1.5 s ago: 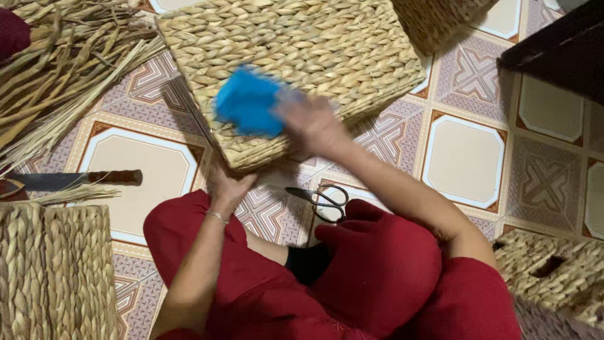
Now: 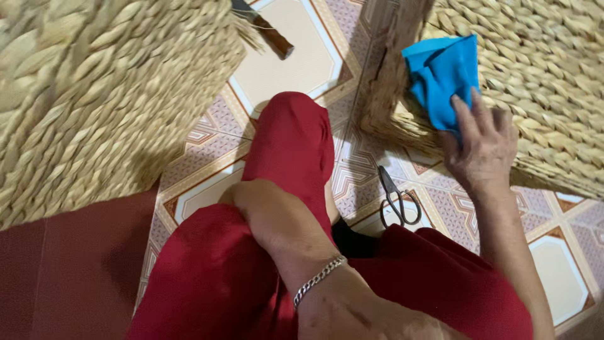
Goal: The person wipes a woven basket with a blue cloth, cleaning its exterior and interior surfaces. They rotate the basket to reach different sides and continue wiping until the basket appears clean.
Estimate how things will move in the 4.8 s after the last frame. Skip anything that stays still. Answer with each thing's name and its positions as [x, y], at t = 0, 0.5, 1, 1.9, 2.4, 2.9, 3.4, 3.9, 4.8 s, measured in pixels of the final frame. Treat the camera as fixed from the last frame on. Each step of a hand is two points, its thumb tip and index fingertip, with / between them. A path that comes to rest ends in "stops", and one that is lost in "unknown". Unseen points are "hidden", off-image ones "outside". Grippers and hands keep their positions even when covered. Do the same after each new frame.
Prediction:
blue cloth: [444, 80] outside [558, 108] [525, 4] [544, 44] [585, 130] [405, 105] outside [443, 106]
light woven rectangular basket: [528, 85] [528, 85] [511, 114] [518, 102] [511, 98] [497, 98] [502, 87] [483, 83] [540, 80]
right hand: [455, 138]/[467, 111] [565, 154]/[594, 139] [530, 152]/[562, 133] [520, 68]/[531, 43] [489, 93]/[511, 81] [544, 160]/[561, 151] [399, 159]/[412, 138] [558, 188]/[595, 183] [484, 137]/[514, 114]

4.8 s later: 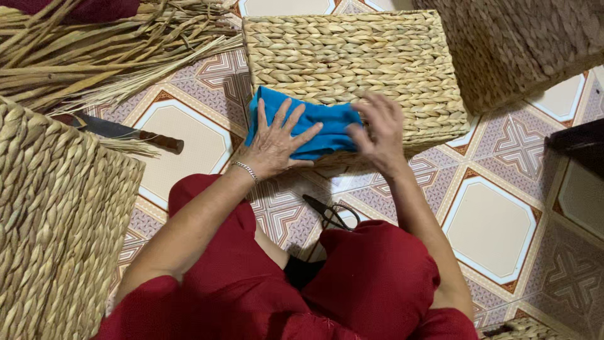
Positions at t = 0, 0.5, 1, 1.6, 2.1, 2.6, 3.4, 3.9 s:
blue cloth: [307, 126] [290, 51] [302, 144] [255, 23] [280, 152] [257, 95] [256, 61] [264, 131]
left hand: [307, 164]/[323, 124] [272, 63]/[289, 50] [282, 166]/[296, 138] [258, 44]/[239, 22] [279, 175]/[266, 152] [260, 101]/[246, 86] [259, 64]/[249, 45] [261, 128]/[260, 114]
right hand: [346, 132]/[353, 108] [362, 132]/[371, 107] [359, 128]/[368, 103] [366, 127]/[374, 104] [369, 123]/[375, 101] stops

